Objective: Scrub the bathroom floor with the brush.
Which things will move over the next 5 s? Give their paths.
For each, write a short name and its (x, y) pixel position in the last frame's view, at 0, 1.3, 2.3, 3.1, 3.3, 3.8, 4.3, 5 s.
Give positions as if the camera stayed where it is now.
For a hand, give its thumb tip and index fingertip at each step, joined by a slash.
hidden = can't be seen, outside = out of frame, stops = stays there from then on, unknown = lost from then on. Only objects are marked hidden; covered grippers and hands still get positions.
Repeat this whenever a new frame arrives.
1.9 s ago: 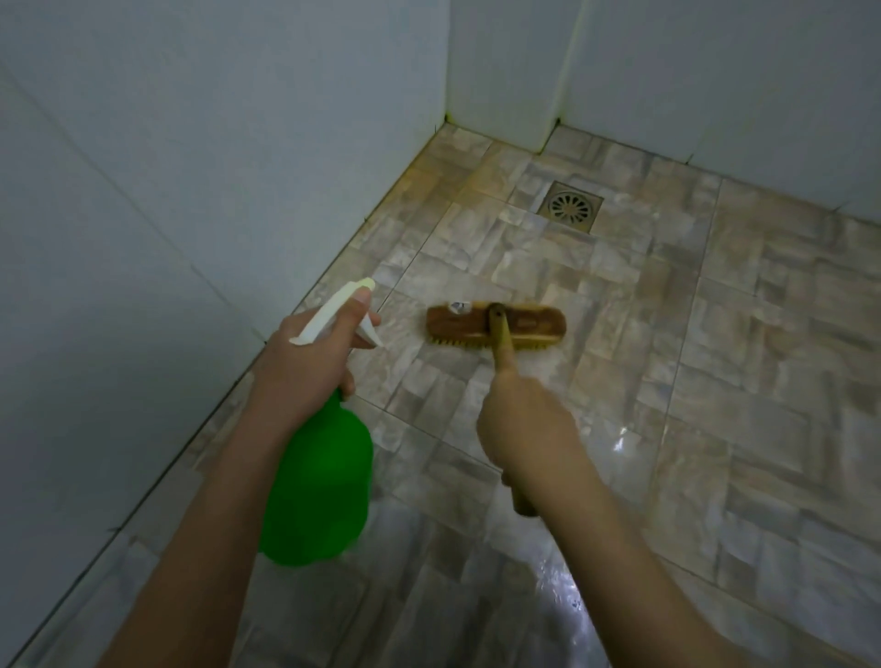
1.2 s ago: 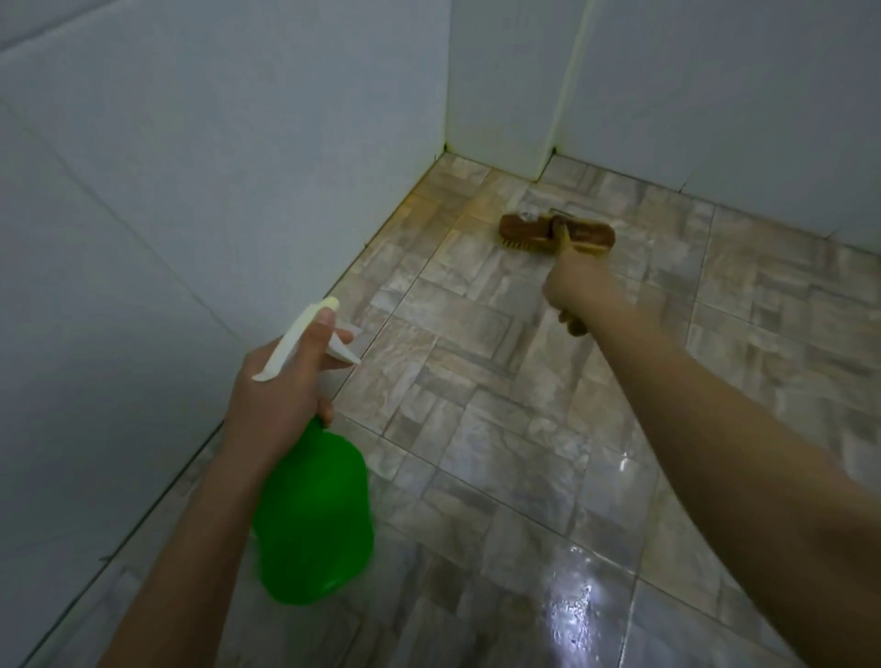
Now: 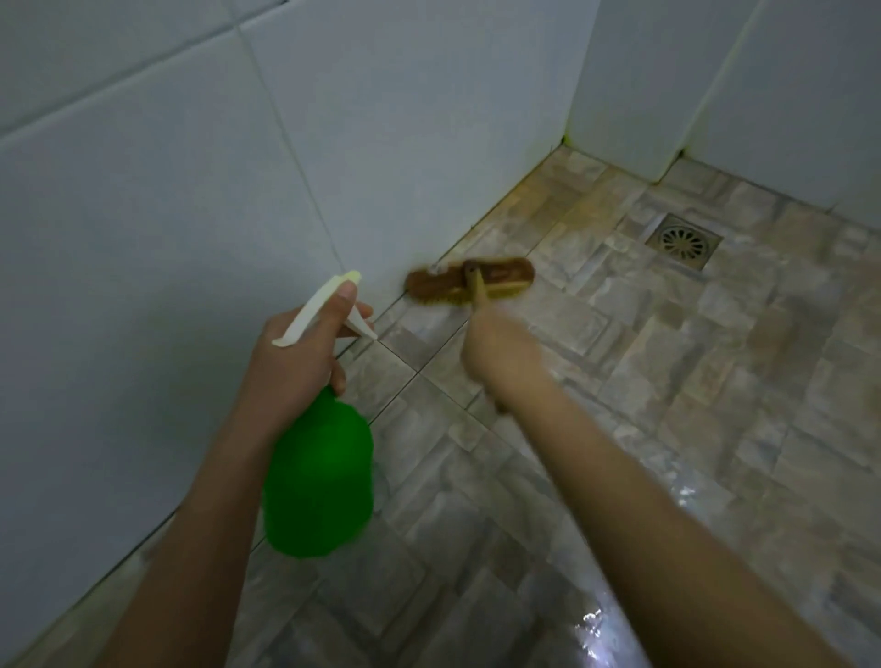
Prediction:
green spray bottle with white trigger: (319, 455) (416, 339) (493, 338) (511, 382) (491, 408) (472, 517) (520, 574) (400, 612)
wooden scrub brush with handle: (475, 284) (528, 194) (617, 182) (719, 205) (698, 273) (730, 443) (757, 530) (591, 413)
left hand: (348, 279)/(371, 308) (443, 215)/(463, 246) (520, 205)/(536, 236) (550, 230)/(560, 268) (520, 246)/(540, 274) (530, 338)/(553, 364) (633, 414)/(635, 454) (470, 392)/(492, 430)
right hand: (487, 337)/(487, 275) (602, 222)/(579, 198) (678, 214)/(649, 192) (723, 258)/(715, 189) (720, 340)/(703, 277) (738, 538)/(739, 431) (768, 658)/(777, 528) (661, 475)/(610, 411)

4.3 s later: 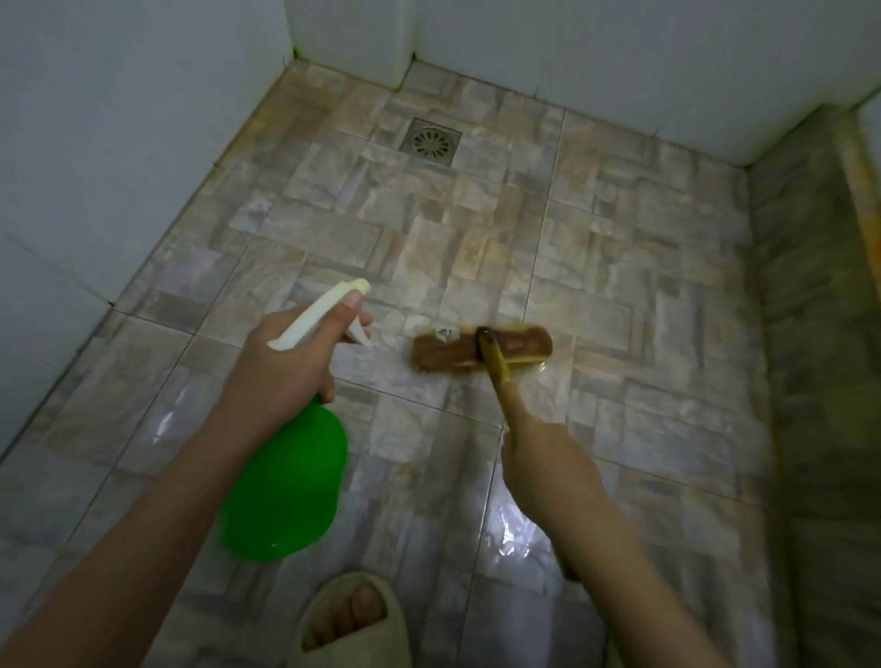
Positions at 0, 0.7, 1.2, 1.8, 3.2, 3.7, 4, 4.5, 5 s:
green spray bottle with white trigger: (289, 461) (149, 545) (17, 647) outside outside outside outside outside (152, 626)
wooden scrub brush with handle: (489, 351) (356, 308) (220, 370) (187, 425) (67, 381) (113, 446) (2, 527) (146, 436) (361, 310)
left hand: (352, 287)/(372, 323) (157, 311)/(199, 341) outside outside/(27, 643) outside outside outside outside (142, 383)/(196, 404)
right hand: (515, 438)/(496, 343) (426, 340)/(372, 301) (320, 391)/(234, 367) (295, 408)/(234, 381) (196, 394)/(141, 367) (217, 421)/(151, 415) (147, 489)/(40, 500) (259, 435)/(180, 422) (408, 357)/(359, 300)

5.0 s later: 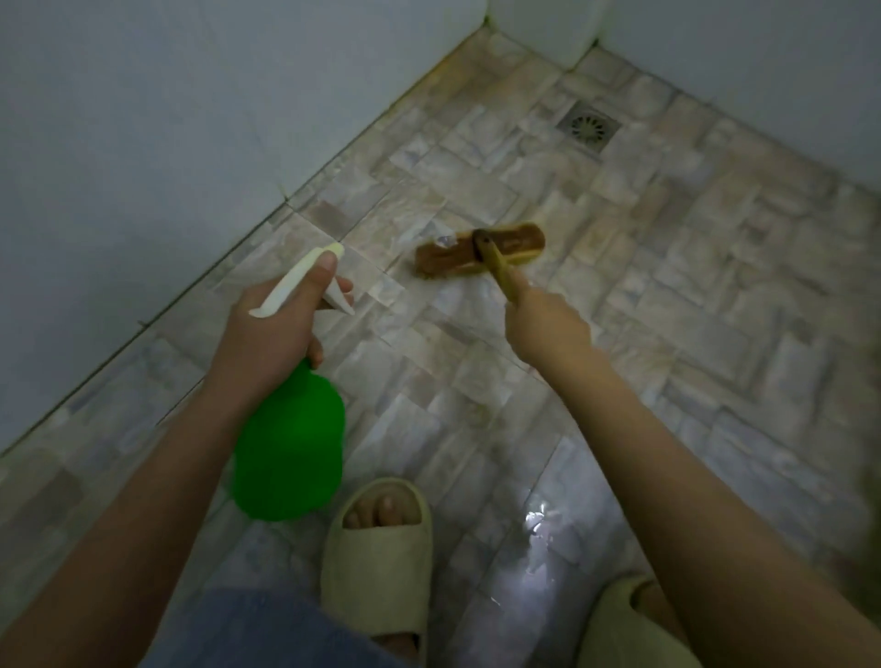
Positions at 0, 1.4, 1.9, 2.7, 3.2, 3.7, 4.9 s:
green spray bottle with white trigger: (290, 424) (561, 330) (652, 386) (709, 411) (700, 365) (714, 368) (868, 332)
wooden scrub brush with handle: (489, 252) (760, 338) (822, 429) outside (803, 428) (825, 433) (802, 487)
left hand: (333, 241)/(359, 274) (715, 242)/(687, 290) (852, 342)/(776, 384) outside/(872, 393) outside/(855, 318) outside/(877, 323) outside
right hand: (516, 307)/(490, 242) (796, 402)/(778, 326) (832, 523)/(866, 456) (872, 493)/outside (828, 465)/(828, 419) (845, 448)/(847, 428) (805, 497)/(850, 480)

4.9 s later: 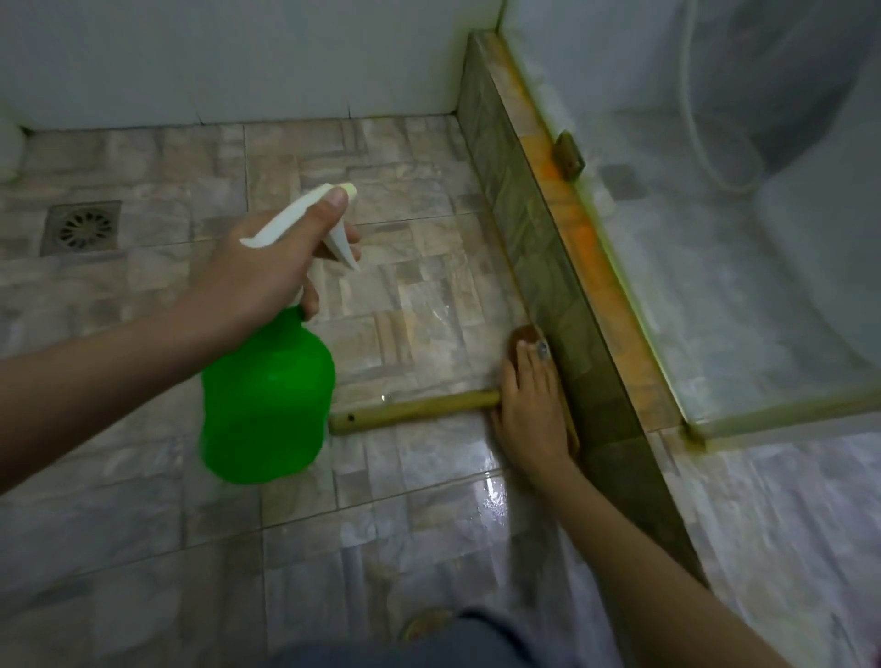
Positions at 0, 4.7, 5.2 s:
green spray bottle with white trigger: (273, 379) (97, 171) (38, 186)
wooden scrub brush with handle: (493, 398) (350, 115) (256, 119)
left hand: (343, 174)/(365, 214) (81, 6)/(127, 44) (32, 31)/(69, 57)
right hand: (499, 405)/(513, 365) (346, 146)/(357, 112) (258, 156)/(263, 113)

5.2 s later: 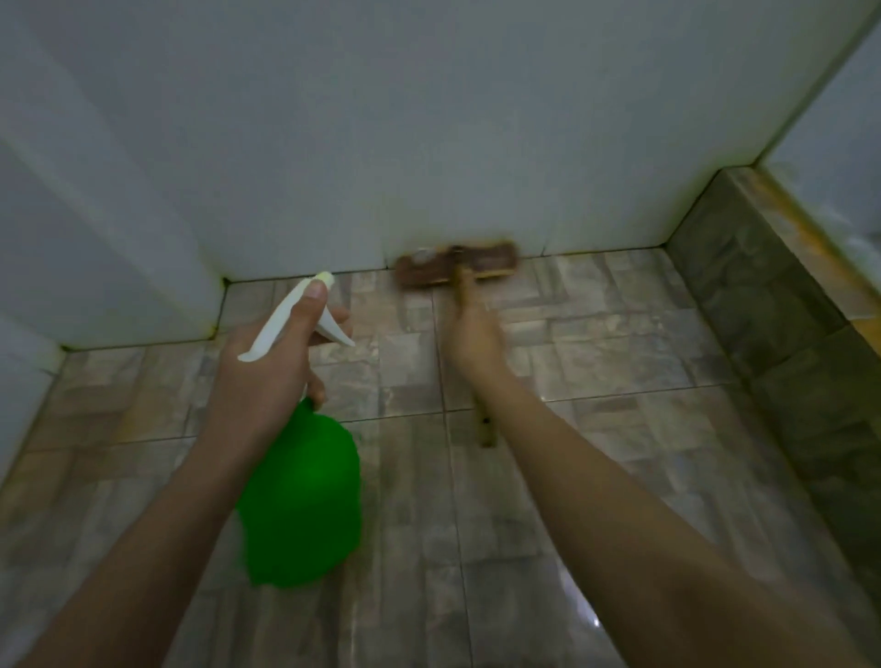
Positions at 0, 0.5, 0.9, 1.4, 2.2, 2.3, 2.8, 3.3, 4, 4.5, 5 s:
green spray bottle with white trigger: (301, 471) (140, 592) (45, 657) outside outside outside outside outside outside outside outside
wooden scrub brush with handle: (461, 273) (446, 273) (491, 269) (313, 293) (109, 439) (9, 512) (3, 471) outside (65, 434) (278, 345) (321, 378)
left hand: (320, 266)/(355, 293) (114, 339)/(179, 365) outside/(12, 389) outside/(23, 415) outside outside outside outside outside outside (47, 499)/(123, 511)
right hand: (459, 313)/(468, 266) (446, 302)/(457, 259) (485, 311)/(504, 268) (326, 335)/(325, 285) (183, 453)/(135, 424) (91, 507)/(37, 490) (67, 481)/(37, 460) (56, 551)/(18, 540) (109, 425)/(73, 412) (309, 360)/(291, 331) (396, 422)/(360, 366)

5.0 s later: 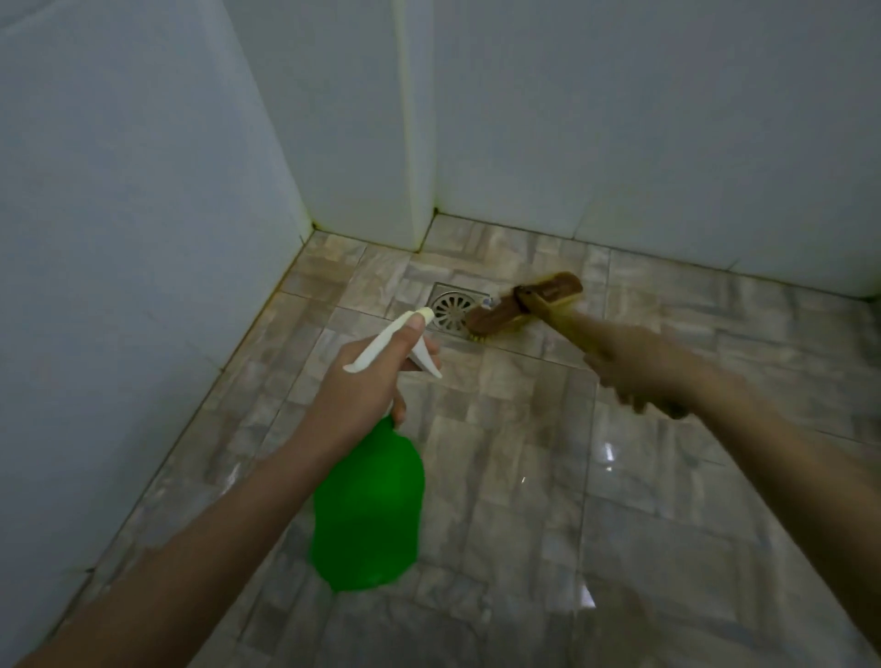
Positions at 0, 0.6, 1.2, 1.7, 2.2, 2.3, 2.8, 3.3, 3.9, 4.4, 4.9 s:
green spray bottle with white trigger: (370, 489) (431, 494) (480, 487) (536, 485) (542, 496) (532, 506) (486, 622) (534, 616) outside outside outside
wooden scrub brush with handle: (533, 303) (647, 343) (775, 304) (844, 319) (856, 336) (866, 385) (880, 492) (869, 556) (851, 630) (784, 644) (688, 587)
left hand: (422, 302)/(445, 330) (498, 329)/(516, 371) (571, 343)/(577, 385) (613, 331)/(631, 370) (616, 358)/(646, 393) (642, 382)/(654, 414) (675, 528)/(624, 574) (730, 518)/(676, 539) (751, 553)/(725, 569) (666, 528)/(661, 537) (554, 496)/(550, 523)
right hand: (586, 355)/(565, 304) (674, 421)/(655, 330) (785, 359)/(775, 294) outside/(866, 347) outside outside outside outside outside outside outside/(753, 633)

